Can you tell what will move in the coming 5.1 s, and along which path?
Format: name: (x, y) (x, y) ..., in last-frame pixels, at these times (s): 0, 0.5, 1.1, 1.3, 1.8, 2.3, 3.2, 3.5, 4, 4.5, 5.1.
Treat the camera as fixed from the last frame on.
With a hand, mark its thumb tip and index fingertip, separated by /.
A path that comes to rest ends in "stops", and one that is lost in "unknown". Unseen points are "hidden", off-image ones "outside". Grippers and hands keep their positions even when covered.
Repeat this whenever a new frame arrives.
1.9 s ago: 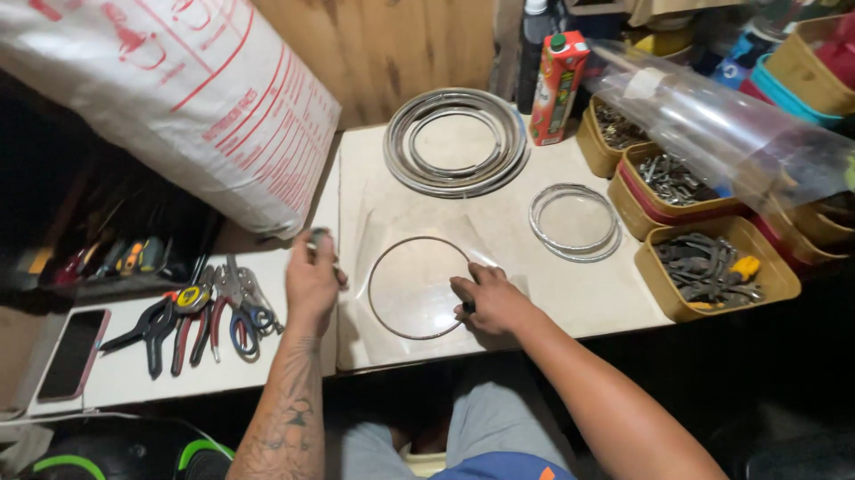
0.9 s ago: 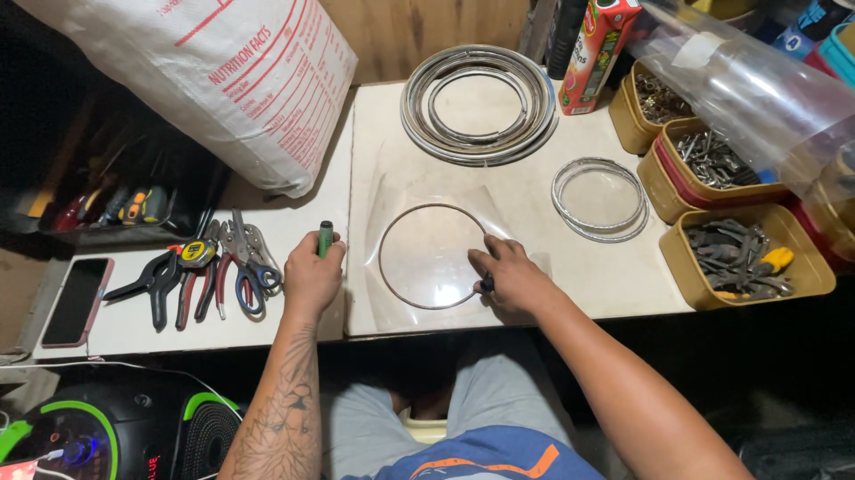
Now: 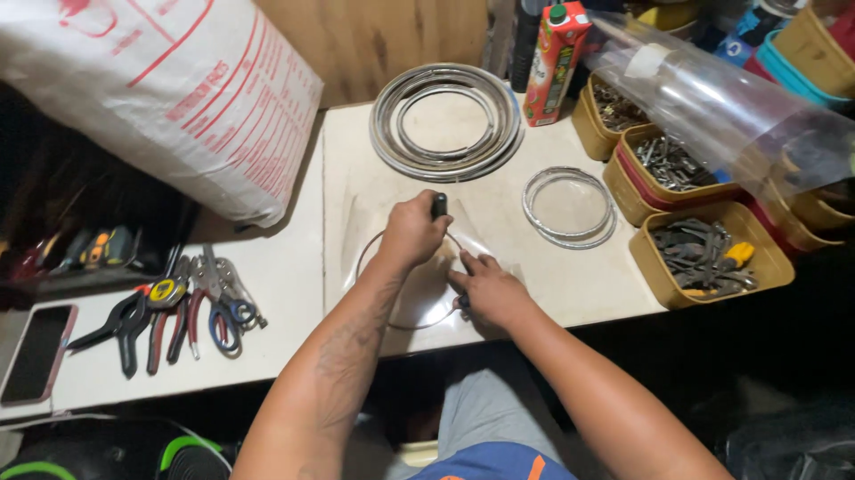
green marker: (438, 211) (465, 210) (448, 200) (436, 195) (391, 196) (354, 222) (363, 305) (399, 323) (440, 314) (413, 310) (424, 337)
left hand: (447, 220)/(437, 201) (469, 221)/(461, 207) (453, 212)/(441, 201) (442, 206)/(429, 197) (399, 207)/(385, 198) (363, 230)/(350, 220) (371, 315)/(365, 299) (404, 335)/(404, 318) (443, 324)/(444, 308) (425, 324)/(418, 310) (429, 354)/(418, 342)

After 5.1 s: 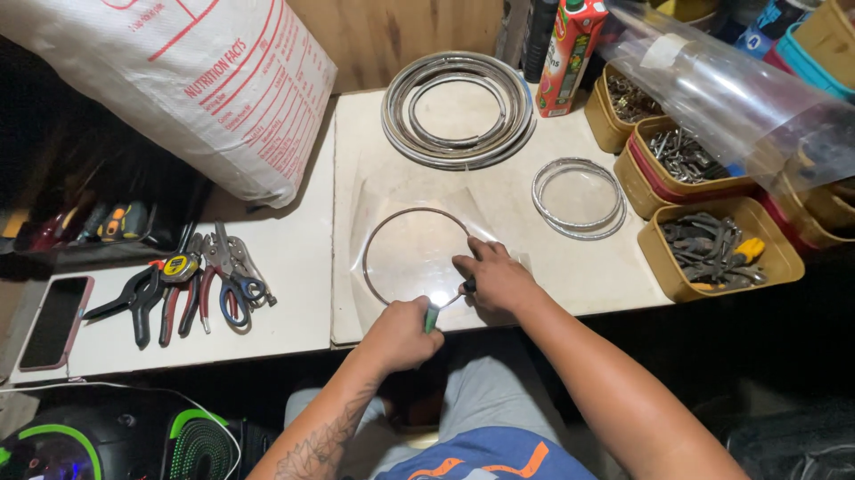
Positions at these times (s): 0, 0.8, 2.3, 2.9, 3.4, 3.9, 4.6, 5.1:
green marker: (432, 319) (430, 315) (494, 231) (485, 196) (480, 203) (457, 222) (465, 275) (474, 279)
black marker cap: (469, 285) (490, 296) (491, 300) (491, 300) (492, 299) (488, 295) (493, 265) (494, 263)
left hand: (436, 335)/(425, 324) (438, 330)/(427, 323) (493, 247)/(486, 233) (485, 212)/(477, 198) (482, 219)/(475, 206) (467, 235)/(457, 224) (473, 281)/(471, 266) (478, 280)/(482, 264)
right hand: (461, 291)/(457, 259) (477, 295)/(469, 278) (497, 312)/(493, 288) (479, 300)/(475, 277) (480, 299)/(479, 279) (480, 295)/(471, 272) (502, 277)/(485, 242) (505, 274)/(485, 241)

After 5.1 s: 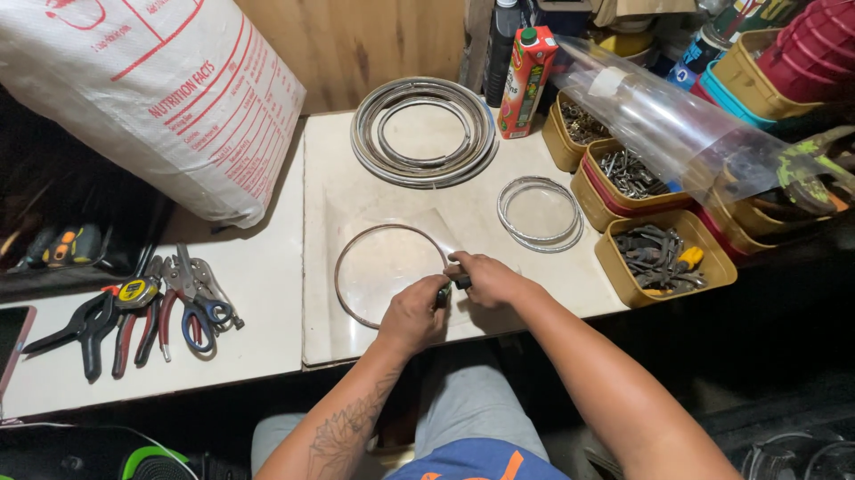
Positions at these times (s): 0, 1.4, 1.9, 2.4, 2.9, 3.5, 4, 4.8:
green marker: (442, 296) (399, 306) (400, 312) (383, 364) (516, 313) (668, 253) (678, 259) (678, 259)
black marker cap: (461, 280) (448, 292) (432, 300) hidden hidden (699, 275) (715, 276) (715, 276)
thin brown metal ring: (391, 277) (391, 277) (391, 277) (391, 277) (391, 277) (391, 277) (385, 279) (413, 207)
clear plastic sheet: (395, 275) (395, 275) (395, 275) (395, 275) (395, 275) (395, 275) (386, 275) (433, 315)
left hand: (447, 297)/(450, 281) (401, 314)/(393, 297) (400, 324)/(392, 309) (375, 351)/(388, 375) (414, 384)/(429, 386) (399, 370)/(397, 361) (383, 337)/(388, 321) (381, 226)/(383, 217)
right hand: (472, 290)/(453, 259) (459, 303)/(423, 257) (439, 313)/(414, 273) (400, 369)/(380, 328) (420, 412)/(408, 395) (663, 262)/(685, 251) (434, 332)/(462, 273) (493, 365)/(481, 356)

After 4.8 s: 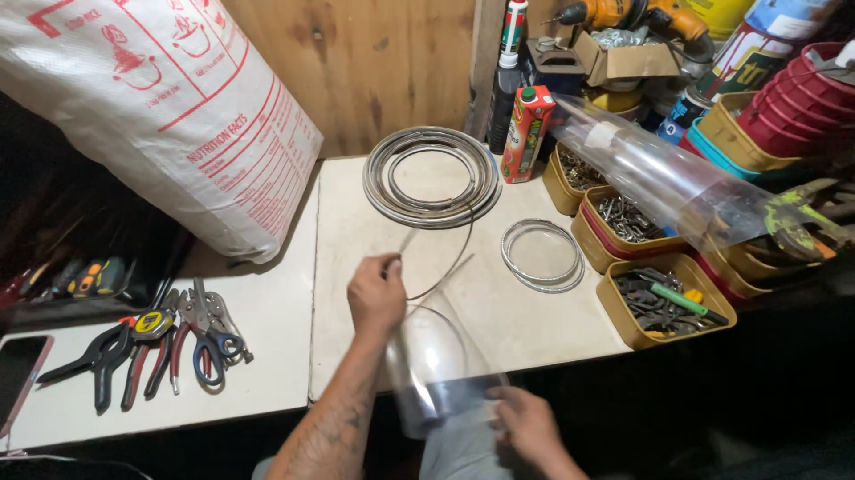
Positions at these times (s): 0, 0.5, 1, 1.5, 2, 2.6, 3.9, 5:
thin brown metal ring: (425, 248) (393, 229) (419, 234) stops
clear plastic sheet: (441, 353) (535, 354) (477, 336) (363, 341) (373, 346) (375, 333) (366, 339) (388, 305)
left hand: (394, 266)/(396, 257) (356, 258)/(359, 249) (382, 294)/(376, 287) (398, 410)/(398, 366) (403, 432)/(377, 393) (331, 380)/(316, 351) (345, 405)/(348, 371) (346, 273)/(353, 274)
right hand: (500, 406)/(489, 397) (583, 389)/(574, 385) (537, 360)/(530, 356) (430, 348)/(429, 337) (454, 335)/(445, 346) (460, 356)/(453, 375) (406, 369)/(379, 364) (418, 349)/(397, 327)

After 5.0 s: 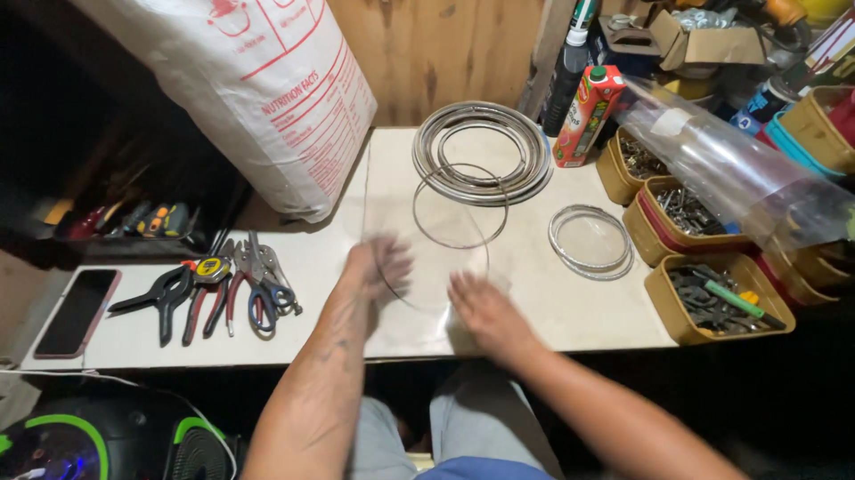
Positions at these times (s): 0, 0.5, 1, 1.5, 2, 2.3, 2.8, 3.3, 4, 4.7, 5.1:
clear plastic sheet: (434, 271) (437, 289) (440, 296) (441, 297) (436, 298) (429, 310) (417, 322) (413, 343) (453, 322) (448, 292) (450, 293)
left hand: (392, 238)/(397, 240) (430, 378)/(432, 344) (424, 348)/(419, 341) (435, 345)/(420, 337) (419, 331)/(411, 330) (423, 367)/(416, 352) (429, 377)/(416, 359) (425, 395)/(414, 370) (432, 295)/(433, 293) (444, 347)/(445, 346) (431, 358)/(433, 355)
right hand: (463, 316)/(444, 292) (453, 355)/(449, 334) (476, 336)/(477, 334) (466, 324)/(462, 312) (449, 337)/(447, 332) (447, 345)/(439, 326) (444, 362)/(433, 329) (447, 376)/(449, 358) (475, 289)/(477, 291) (479, 340)/(476, 343) (469, 349)/(464, 339)

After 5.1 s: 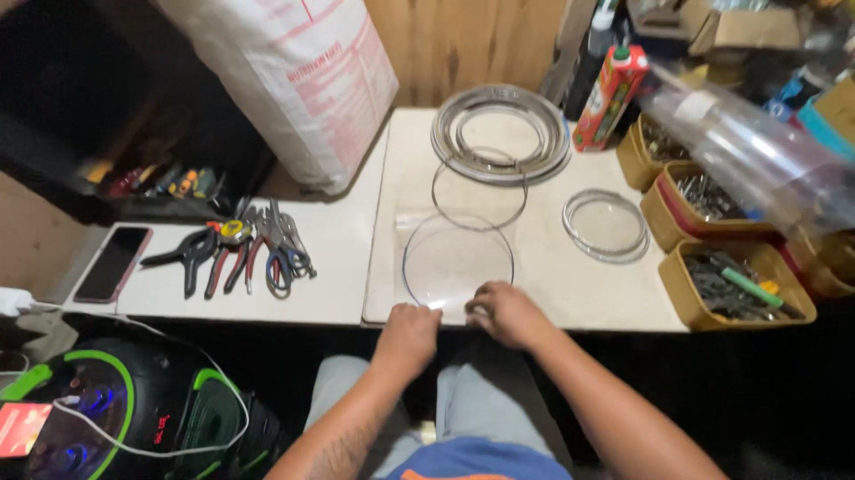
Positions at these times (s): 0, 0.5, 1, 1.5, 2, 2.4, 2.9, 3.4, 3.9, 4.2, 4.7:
clear plastic sheet: (457, 264) (459, 267) (455, 263) (459, 266) (449, 265) (444, 271) (418, 304) (374, 377) (377, 361) (383, 345) (405, 347)
left hand: (434, 324)/(436, 323) (419, 320)/(418, 316) (424, 298)/(416, 301) (438, 305)/(440, 283) (449, 304)/(439, 299) (437, 297)/(432, 298) (424, 362)/(418, 348) (394, 432)/(385, 415) (400, 404)/(388, 401) (405, 402)/(388, 374) (412, 383)/(401, 371)
right hand: (473, 320)/(469, 311) (525, 315)/(522, 312) (503, 305)/(498, 295) (463, 291)/(476, 299) (471, 285)/(464, 277) (466, 308)/(469, 300) (443, 335)/(439, 319) (407, 378)/(418, 376) (407, 351)/(412, 349) (411, 339)/(416, 338) (424, 339)/(422, 332)

